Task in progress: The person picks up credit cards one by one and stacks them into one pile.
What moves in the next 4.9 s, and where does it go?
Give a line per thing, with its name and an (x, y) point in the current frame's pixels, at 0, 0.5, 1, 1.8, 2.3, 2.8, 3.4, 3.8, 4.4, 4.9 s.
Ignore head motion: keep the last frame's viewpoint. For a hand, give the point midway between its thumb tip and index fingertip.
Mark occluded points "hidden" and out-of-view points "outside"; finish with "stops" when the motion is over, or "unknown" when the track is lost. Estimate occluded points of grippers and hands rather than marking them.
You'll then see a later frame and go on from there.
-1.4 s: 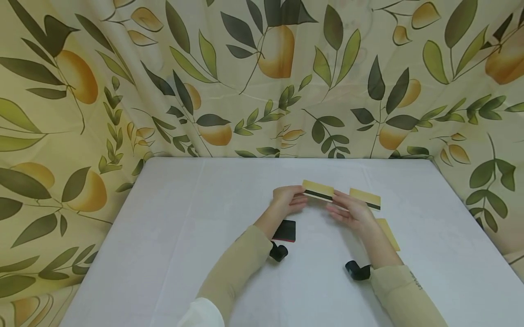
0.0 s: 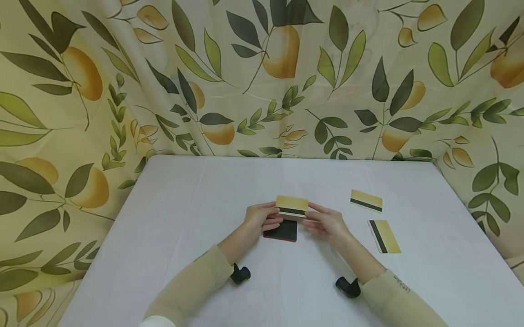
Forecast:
gold card with black stripe: (292, 207) (285, 217) (281, 224) (281, 227) stops
left hand: (287, 205) (281, 217) (278, 224) (277, 229) (277, 229) (276, 229) (276, 228) (278, 225) (312, 220) (341, 225)
right hand: (317, 208) (310, 219) (305, 226) (306, 228) (305, 229) (305, 232) (307, 230) (317, 223) (357, 214) (393, 218)

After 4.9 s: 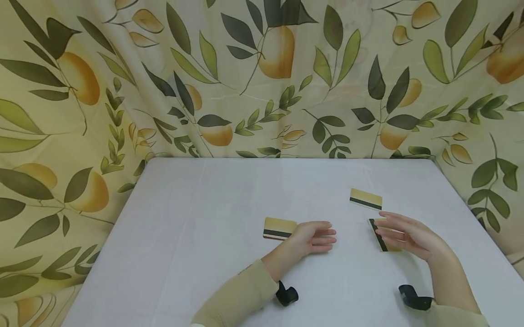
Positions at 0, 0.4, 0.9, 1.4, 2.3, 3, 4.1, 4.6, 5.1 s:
gold card with black stripe: (382, 235) (382, 235) (382, 235) (382, 235) (380, 234) (375, 235) (359, 222) (346, 216) (334, 213)
left hand: (340, 224) (359, 228) (369, 224) (376, 225) (372, 223) (370, 222) (358, 219) (344, 215) (333, 212)
right hand: (392, 216) (406, 220) (417, 224) (416, 225) (411, 225) (403, 225) (382, 218) (366, 211) (350, 210)

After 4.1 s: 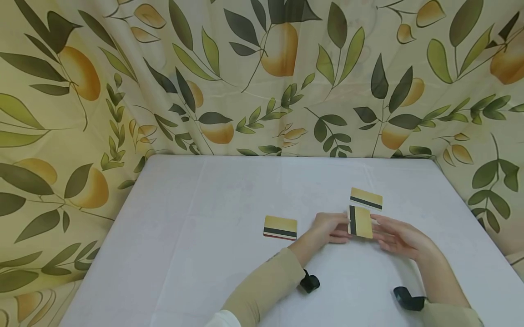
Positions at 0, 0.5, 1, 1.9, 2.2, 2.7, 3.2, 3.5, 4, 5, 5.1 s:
gold card with black stripe: (360, 222) (347, 215) (335, 212) (323, 221) (319, 227) (314, 213) (303, 202) (298, 203) (288, 209) (281, 224) (281, 224)
left hand: (358, 218) (345, 214) (334, 211) (319, 207) (317, 216) (310, 206) (299, 199) (294, 202) (284, 207) (278, 218) (278, 219)
right hand: (383, 217) (367, 211) (351, 210) (337, 216) (333, 220) (337, 208) (328, 207) (322, 208) (312, 212) (305, 223) (305, 224)

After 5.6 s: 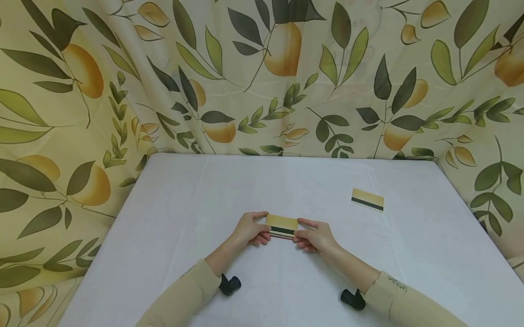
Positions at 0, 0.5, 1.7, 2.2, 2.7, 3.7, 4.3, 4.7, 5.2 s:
left hand: (279, 220) (279, 222) (277, 218) (292, 200) (314, 187) (348, 182) (359, 183) (357, 186) (355, 187)
right hand: (305, 226) (305, 227) (310, 223) (336, 211) (373, 202) (405, 194) stops

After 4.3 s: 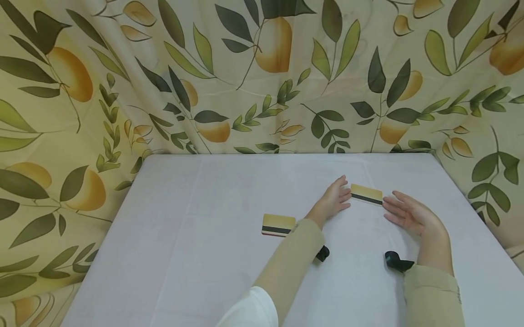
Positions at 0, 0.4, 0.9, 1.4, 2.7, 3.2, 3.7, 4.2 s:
gold card with black stripe: (367, 195) (366, 197) (365, 198) (364, 203) (356, 207) (351, 202) (339, 197) (325, 197)
left hand: (356, 179) (354, 181) (352, 183) (350, 185) (350, 195) (344, 195) (334, 193) (319, 194)
right hand: (403, 192) (402, 191) (402, 192) (403, 196) (389, 204) (382, 201) (367, 197) (351, 198)

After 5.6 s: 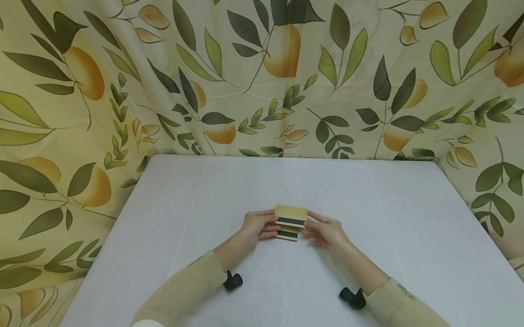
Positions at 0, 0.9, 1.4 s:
gold card with black stripe: (291, 216) (283, 225) (281, 225)
left hand: (286, 213) (278, 223) (276, 224)
right hand: (315, 217) (307, 225) (306, 227)

